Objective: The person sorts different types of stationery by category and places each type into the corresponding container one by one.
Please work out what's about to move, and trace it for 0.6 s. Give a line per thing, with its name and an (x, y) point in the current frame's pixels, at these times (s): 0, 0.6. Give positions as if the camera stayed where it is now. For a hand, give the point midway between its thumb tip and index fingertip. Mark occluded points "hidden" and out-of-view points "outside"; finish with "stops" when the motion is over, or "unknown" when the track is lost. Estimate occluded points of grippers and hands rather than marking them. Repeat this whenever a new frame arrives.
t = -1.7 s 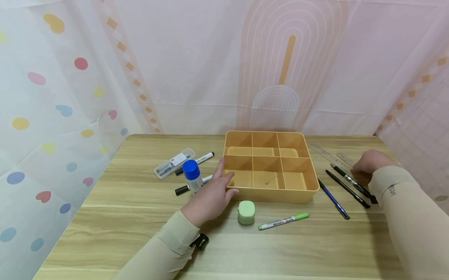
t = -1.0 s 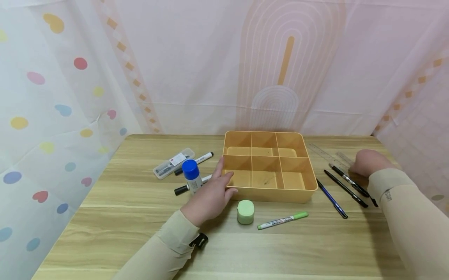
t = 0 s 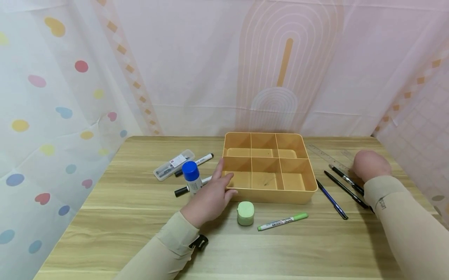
clear pinkish ruler: (351, 160) (348, 140)
right hand: (348, 170) (344, 155)

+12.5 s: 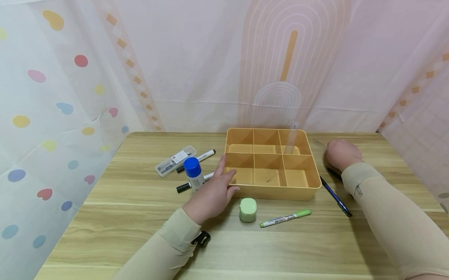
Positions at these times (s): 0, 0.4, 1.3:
clear ruler with dark markings: (324, 146) (325, 147) (331, 140)
right hand: (321, 153) (325, 152) (326, 143)

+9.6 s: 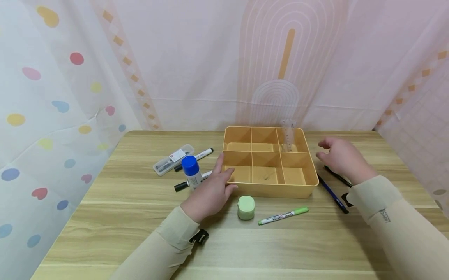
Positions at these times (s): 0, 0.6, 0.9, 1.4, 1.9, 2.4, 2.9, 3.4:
right hand: (306, 149) (306, 159) (308, 165) (310, 179) (310, 189) (317, 190) stops

